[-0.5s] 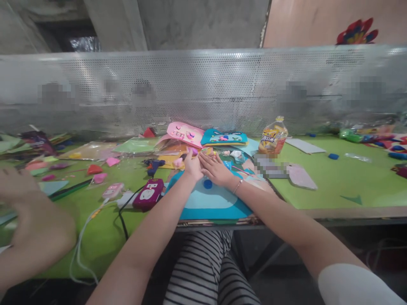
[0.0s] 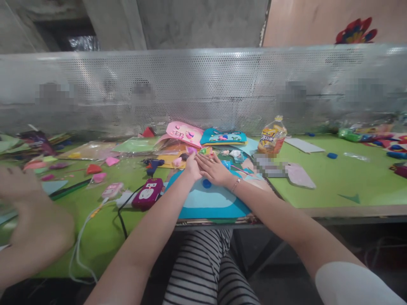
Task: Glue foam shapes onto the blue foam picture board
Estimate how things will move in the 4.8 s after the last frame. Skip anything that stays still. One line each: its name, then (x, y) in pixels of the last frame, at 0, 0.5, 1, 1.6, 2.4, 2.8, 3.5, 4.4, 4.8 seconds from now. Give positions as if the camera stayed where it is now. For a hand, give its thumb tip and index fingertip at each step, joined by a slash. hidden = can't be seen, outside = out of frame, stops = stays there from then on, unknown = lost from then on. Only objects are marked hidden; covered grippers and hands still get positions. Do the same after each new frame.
left hand: (196, 152)/(211, 152) (201, 153)/(209, 156) (203, 153)/(211, 159) (202, 152)/(214, 155) (204, 155)/(208, 156) (203, 155)/(209, 155) (199, 153)/(208, 155) (209, 155)/(209, 156) (211, 156)/(210, 158)
right hand: (201, 172)/(195, 158) (207, 174)/(202, 157) (206, 175)/(203, 154) (208, 171)/(203, 155) (206, 170)/(201, 157) (205, 169)/(201, 158) (208, 167)/(204, 155) (210, 158)/(205, 152) (212, 157)/(206, 155)

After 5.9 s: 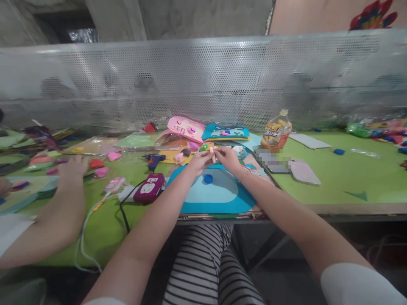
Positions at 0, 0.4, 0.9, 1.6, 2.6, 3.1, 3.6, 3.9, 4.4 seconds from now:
pale modeling clay piece: (214, 157) (214, 156) (211, 156) (208, 158) (204, 159) (203, 161) (204, 163) hidden hidden
blue clay in clear plastic bag: hidden hidden (224, 160) (225, 159) (224, 153) (216, 155) (218, 152) (214, 155) (211, 158)
left hand: (216, 153)/(214, 159) (216, 153)/(214, 159) (212, 151)/(211, 153) (213, 151)/(208, 156) (206, 154)/(203, 155) (214, 152)/(209, 155) (214, 151)/(212, 156) (215, 152)/(210, 155) (212, 154)/(205, 152)
right hand: (216, 152)/(212, 154) (216, 152)/(213, 154) (225, 150)/(223, 148) (224, 146)/(225, 149) (220, 157)/(221, 147) (213, 159)/(212, 149) (215, 152)/(214, 148) (214, 150)/(211, 149) (215, 153)/(220, 158)

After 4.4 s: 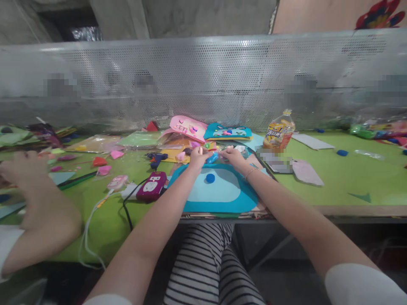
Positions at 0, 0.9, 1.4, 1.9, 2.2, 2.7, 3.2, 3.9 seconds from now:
left hand: (214, 153)/(207, 151) (217, 150)/(206, 158) (213, 155)/(208, 159) (212, 155)/(205, 158) (212, 155)/(205, 159) (210, 151)/(200, 157) stops
right hand: (218, 153)/(222, 157) (210, 157)/(218, 159) (212, 153)/(218, 159) (218, 155)/(221, 158) (217, 156)/(214, 159) (217, 161)/(214, 159) (218, 156)/(215, 153) (217, 158)/(217, 157)

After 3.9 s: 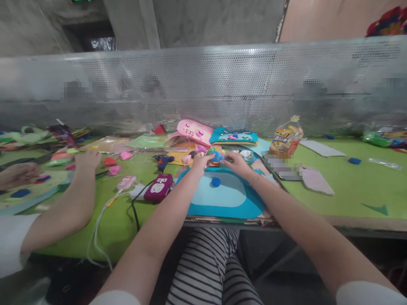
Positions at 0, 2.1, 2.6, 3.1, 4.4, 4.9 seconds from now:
blue clay in clear plastic bag: (217, 158) (214, 156) (212, 157) (215, 156) (231, 152) (229, 158)
right hand: (223, 162)/(223, 162) (222, 157)/(220, 159) (218, 168)/(213, 166) (221, 163)/(223, 170) (233, 154)/(235, 159) (228, 157)/(228, 152)

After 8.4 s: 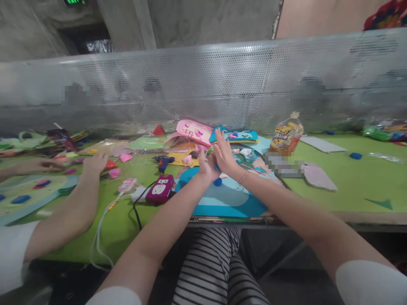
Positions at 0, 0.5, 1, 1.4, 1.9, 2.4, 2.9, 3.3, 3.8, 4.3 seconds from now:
right hand: (214, 146)/(214, 130) (203, 143)/(201, 128) unknown

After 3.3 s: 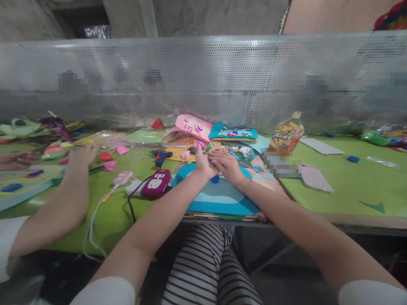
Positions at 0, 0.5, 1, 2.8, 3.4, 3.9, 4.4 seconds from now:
right hand: (213, 162)/(206, 158) (211, 163)/(207, 161) (214, 159)/(210, 157) (215, 173)/(205, 155) (218, 171)/(207, 154) (210, 172)/(202, 154) (213, 165)/(207, 149)

